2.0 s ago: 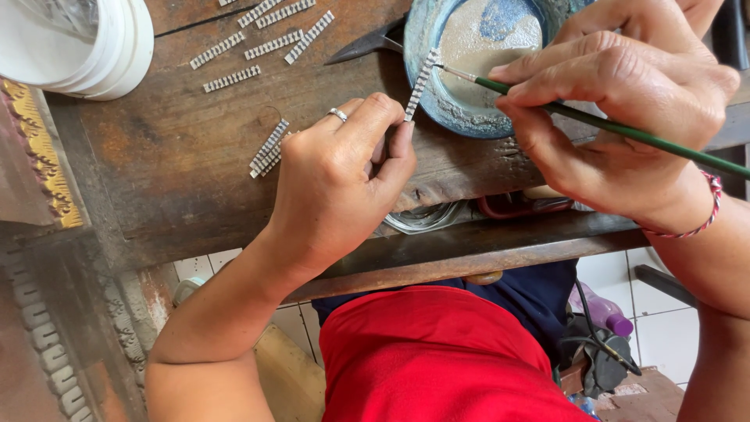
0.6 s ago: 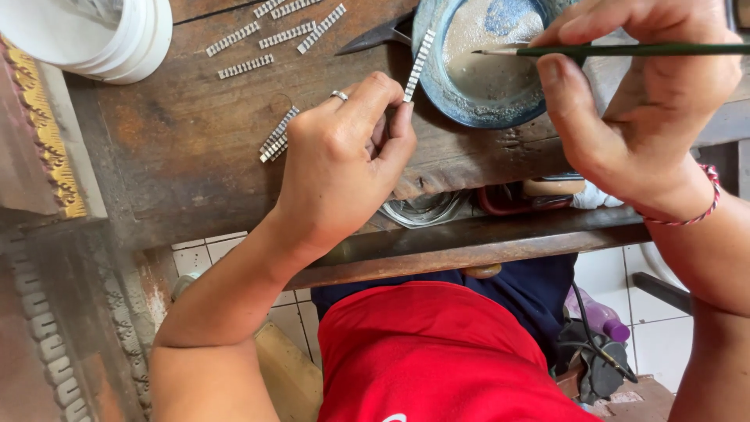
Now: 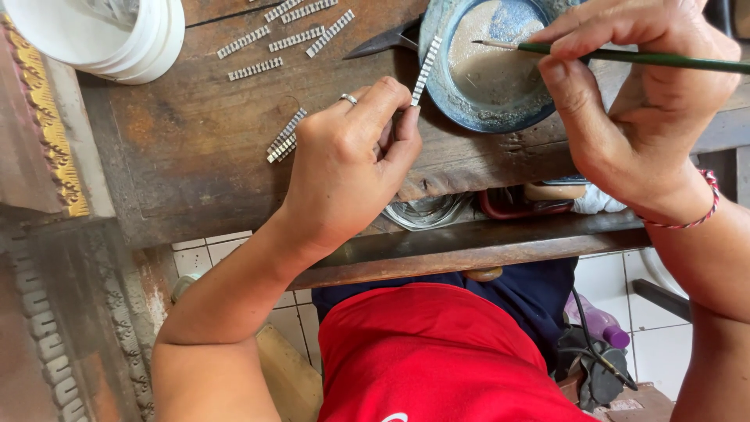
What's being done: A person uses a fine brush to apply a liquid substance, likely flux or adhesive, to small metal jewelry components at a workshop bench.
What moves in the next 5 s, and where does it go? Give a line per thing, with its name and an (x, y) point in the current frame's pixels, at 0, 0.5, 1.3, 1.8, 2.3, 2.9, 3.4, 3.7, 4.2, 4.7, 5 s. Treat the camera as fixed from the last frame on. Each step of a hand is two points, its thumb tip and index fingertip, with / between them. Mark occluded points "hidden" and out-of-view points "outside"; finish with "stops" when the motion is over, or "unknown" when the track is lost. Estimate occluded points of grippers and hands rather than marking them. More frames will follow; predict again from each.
green fine paintbrush: (627, 56) (614, 40) (596, 16) (613, 93) (600, 134) (594, 146) (602, 141) (600, 141) (596, 141) stops

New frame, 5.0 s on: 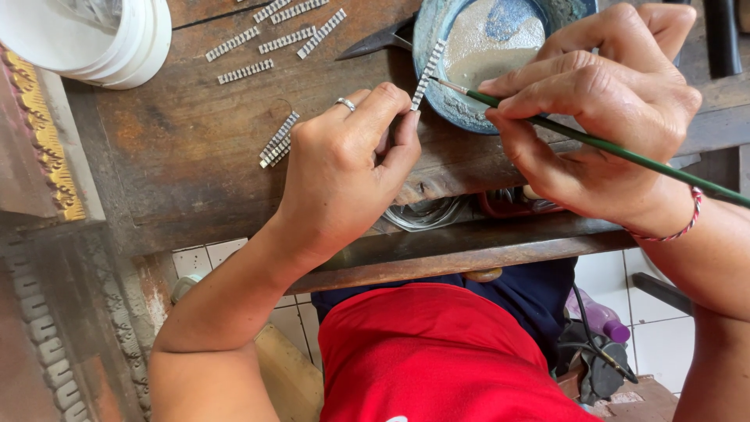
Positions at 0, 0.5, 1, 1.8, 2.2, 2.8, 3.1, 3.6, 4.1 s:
right hand: (498, 96)/(505, 108) (506, 96)/(507, 111) (499, 109)/(506, 113) (497, 104)/(498, 116) (495, 99)/(499, 114) (500, 92)/(498, 108) (495, 85)/(507, 108) (518, 100)/(525, 117) (496, 108)/(499, 124)

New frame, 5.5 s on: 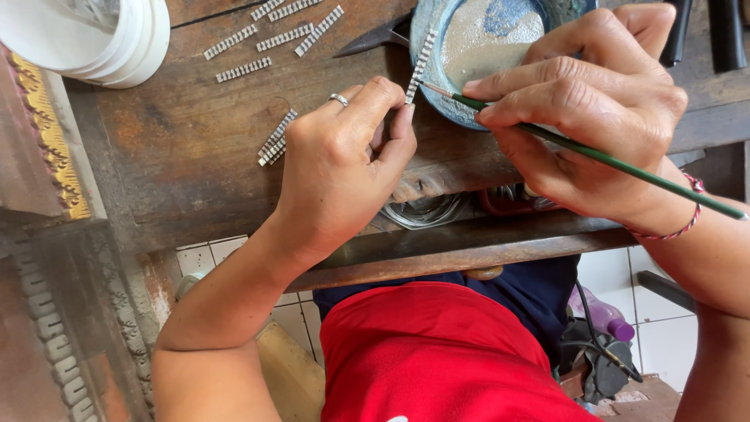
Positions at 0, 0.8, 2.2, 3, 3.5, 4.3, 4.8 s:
right hand: (496, 96)/(487, 122) (497, 98)/(488, 121) (493, 101)/(489, 125) (492, 102)/(490, 129) (492, 105)/(490, 129) (493, 104)/(485, 131) (490, 112)/(479, 127)

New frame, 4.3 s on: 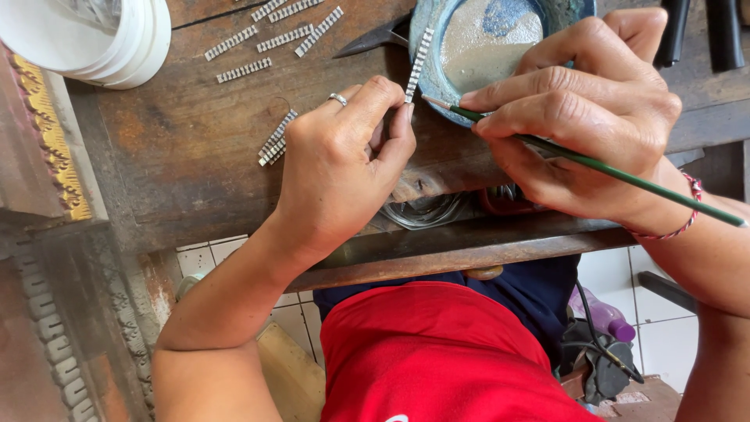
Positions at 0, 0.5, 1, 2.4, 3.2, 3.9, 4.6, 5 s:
green fine paintbrush: (582, 159) (574, 159) (594, 101) (639, 76) outside (570, 7) (580, 106) (577, 104)
segmented silver jewelry strip: (420, 64) (419, 64) (416, 61) (418, 62) (428, 69) (430, 75) stops
right hand: (491, 102)/(484, 130) (489, 110)/(478, 126) (514, 23)/(499, 42) (556, 12)/(517, 7) outside outside (488, 86)/(493, 100) (484, 83)/(488, 99)

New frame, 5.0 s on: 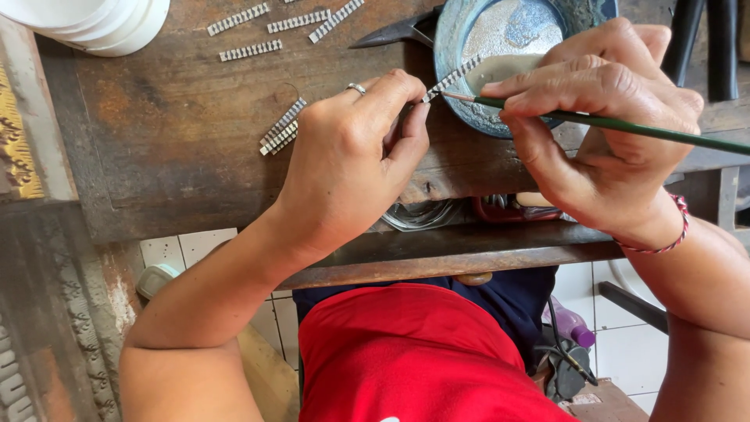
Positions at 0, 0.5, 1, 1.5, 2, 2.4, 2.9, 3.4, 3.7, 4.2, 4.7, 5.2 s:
green fine paintbrush: (606, 122) (605, 123) (602, 123) (659, 66) (647, 71) (639, 75) (640, 76) (635, 77) (643, 74) (647, 70) (609, 31) (618, 147)
right hand: (512, 92)/(516, 108) (512, 91)/(514, 108) (511, 89)/(513, 107) (607, 56)/(624, 60) (576, 57)/(609, 62) (567, 55)/(591, 66) (566, 57)/(592, 67) (564, 58)/(587, 71) (571, 58)/(599, 63) (583, 57)/(621, 51) (603, 31)/(636, 14) (532, 105)/(542, 118)

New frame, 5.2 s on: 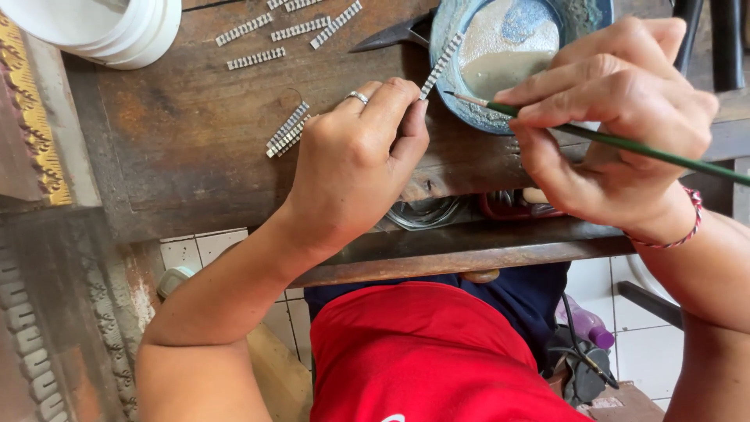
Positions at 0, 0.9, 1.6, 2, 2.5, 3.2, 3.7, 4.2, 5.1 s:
green fine paintbrush: (609, 140) (598, 152) (596, 154) (594, 155) (615, 141) (653, 119) (634, 186) (631, 132) (595, 172)
right hand: (523, 101)/(533, 114) (505, 108)/(514, 117) (504, 107)/(504, 115) (503, 108)/(501, 117) (529, 99)/(550, 110) (567, 114)/(618, 78) (517, 161)/(516, 167) (543, 102)/(552, 111) (506, 153)/(514, 159)

